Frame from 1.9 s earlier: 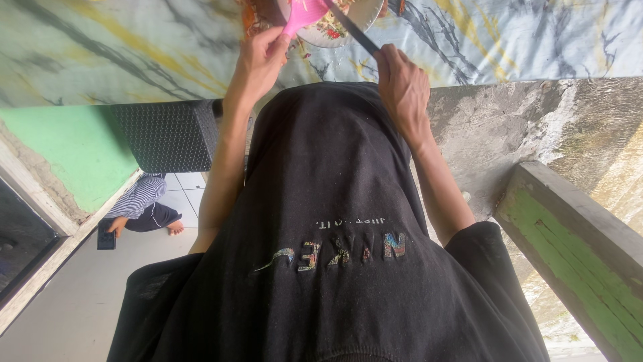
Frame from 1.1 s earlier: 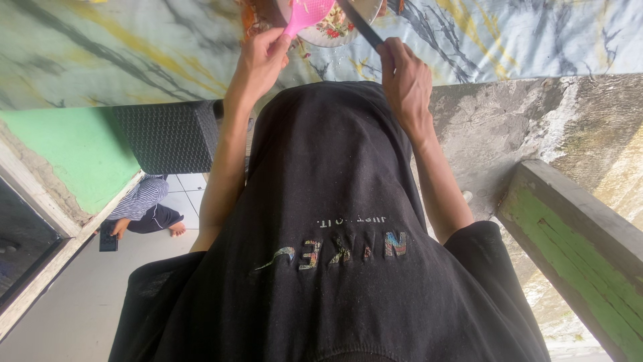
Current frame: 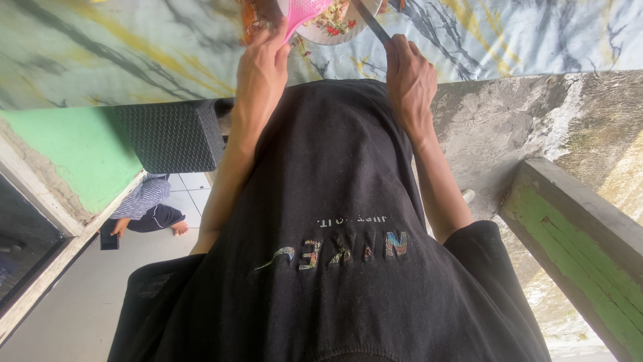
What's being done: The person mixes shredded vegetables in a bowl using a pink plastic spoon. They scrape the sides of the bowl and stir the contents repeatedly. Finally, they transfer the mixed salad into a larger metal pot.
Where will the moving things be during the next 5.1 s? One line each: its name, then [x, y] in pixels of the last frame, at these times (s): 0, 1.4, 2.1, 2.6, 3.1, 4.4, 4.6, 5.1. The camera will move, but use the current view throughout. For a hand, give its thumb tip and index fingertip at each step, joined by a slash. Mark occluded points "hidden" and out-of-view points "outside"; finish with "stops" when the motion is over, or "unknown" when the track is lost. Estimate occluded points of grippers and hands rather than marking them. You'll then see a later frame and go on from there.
kitchen knife with pink handle: [375, 25] [384, 26] [381, 38] [373, 32] [379, 42] [369, 28] [388, 24] [361, 31]
left hand: [286, 46]/[281, 17] [287, 45]/[285, 16] [288, 33]/[285, 6] [293, 40]/[295, 10] [288, 26]/outside [293, 36]/[290, 7] [293, 41]/[290, 14] [287, 43]/[287, 12]
right hand: [392, 42]/[394, 48] [398, 43]/[396, 45] [401, 54]/[396, 60] [390, 45]/[379, 64] [396, 60]/[389, 81] [389, 56]/[388, 38] [398, 46]/[400, 28] [379, 59]/[379, 42]

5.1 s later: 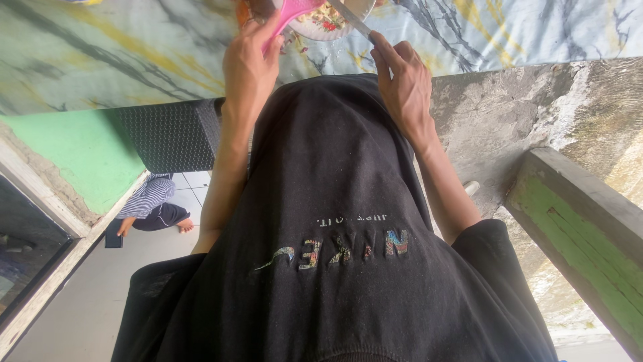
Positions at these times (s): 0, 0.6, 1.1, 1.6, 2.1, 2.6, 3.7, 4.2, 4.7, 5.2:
pink plastic spoon: [292, 11] [303, 12] [300, 12] [299, 9] [307, 8] [309, 9] [287, 6] [277, 8] [283, 9] [288, 10]
kitchen knife with pink handle: [356, 22] [378, 9] [353, 17] [350, 16] [383, 4] [375, 6] [376, 13] [375, 17] [396, 41] [391, 26]
left hand: [280, 38]/[278, 6] [282, 44]/[280, 17] [281, 41]/[281, 12] [278, 39]/[279, 10] [282, 43]/[286, 13] [284, 45]/[288, 15] [278, 34]/[273, 8] [266, 26]/[278, 20] [270, 24]/[283, 19] [277, 29]/[287, 24]
right hand: [376, 50]/[375, 33] [391, 30]/[391, 16] [374, 44]/[373, 28] [376, 45]/[375, 28] [395, 30]/[394, 16] [389, 30]/[389, 16] [390, 37]/[390, 21] [393, 27]/[389, 37] [416, 55]/[412, 64] [411, 40]/[407, 50]

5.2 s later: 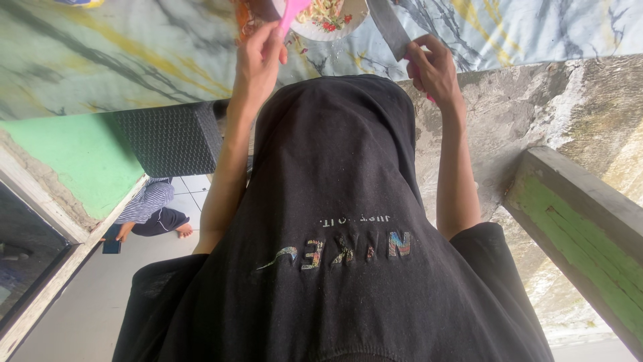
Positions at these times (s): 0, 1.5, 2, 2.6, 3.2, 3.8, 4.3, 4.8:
pink plastic spoon: [291, 13] [281, 8] [322, 9] [295, 7] [302, 7] [291, 6] [293, 4] [285, 8]
kitchen knife with pink handle: [392, 30] [367, 25] [359, 3] [411, 21] [344, 26] [351, 29] [356, 26] [358, 35]
left hand: [280, 32]/[290, 27] [274, 17]/[286, 8] [297, 27]/[306, 34] [279, 19]/[290, 18] [281, 23]/[294, 27] [272, 24]/[284, 22] [273, 24]/[284, 26] [270, 24]/[281, 20]
right hand: [412, 43]/[407, 53] [387, 39]/[380, 53] [377, 22]/[368, 4] [428, 51]/[421, 36] [369, 49]/[363, 34] [384, 51]/[377, 39] [380, 47]/[373, 35] [379, 52]/[373, 41]

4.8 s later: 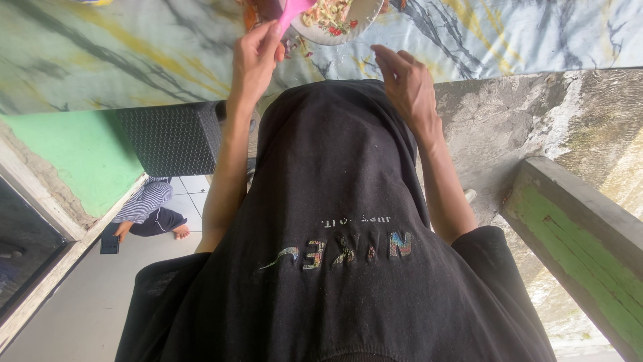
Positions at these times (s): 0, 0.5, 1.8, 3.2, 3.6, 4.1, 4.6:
pink plastic spoon: [291, 12] [295, 10] [299, 4] [305, 10] stops
kitchen knife with pink handle: [363, 40] [369, 34] [377, 29] [385, 22] [378, 24] [377, 27] [369, 30]
left hand: [277, 27]/[287, 23] [278, 29]/[288, 24] [276, 31]/[286, 28] [277, 36]/[289, 34] [276, 35]/[288, 34] stops
right hand: [383, 58]/[377, 46] [384, 53]/[380, 43] [393, 49]/[390, 38] [396, 41]/[395, 29] [392, 44]/[390, 31] [392, 47]/[389, 36] [389, 52]/[385, 41]

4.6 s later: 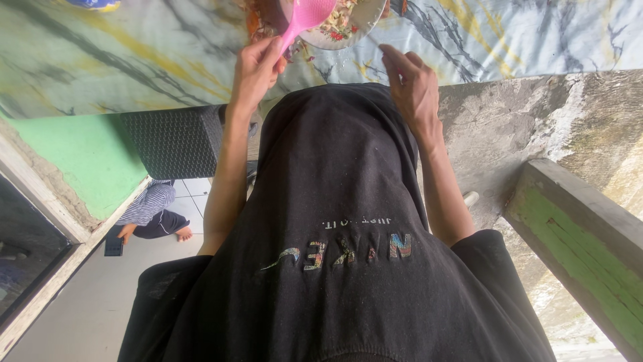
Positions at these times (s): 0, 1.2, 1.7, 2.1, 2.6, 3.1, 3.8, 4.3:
kitchen knife with pink handle: [370, 37] [359, 35] [384, 29] [374, 31] [381, 30] [395, 32] [384, 32] [381, 30]
left hand: [278, 42]/[290, 46] [280, 45]/[294, 44] [282, 43]/[295, 46] [282, 43]/[295, 46] [281, 44]/[293, 43] [285, 44]/[291, 33] [283, 43]/[281, 21] [286, 51]/[286, 29]
right hand: [389, 58]/[385, 48] [387, 60]/[382, 50] [401, 51]/[397, 42] [394, 55]/[391, 44] [397, 53]/[394, 43] [405, 51]/[403, 38] [398, 52]/[394, 41] [393, 47]/[391, 35]

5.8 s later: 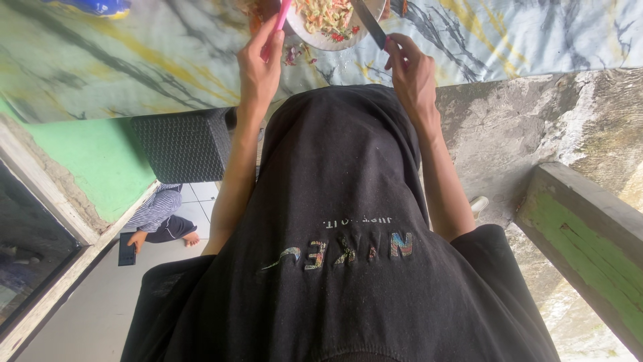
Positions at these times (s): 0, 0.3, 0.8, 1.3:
kitchen knife with pink handle: [372, 25] [382, 22] [410, 54] [415, 28]
right hand: [391, 43]/[386, 36] [397, 52]/[397, 40] [434, 85]/[433, 78] [434, 46]/[424, 46]

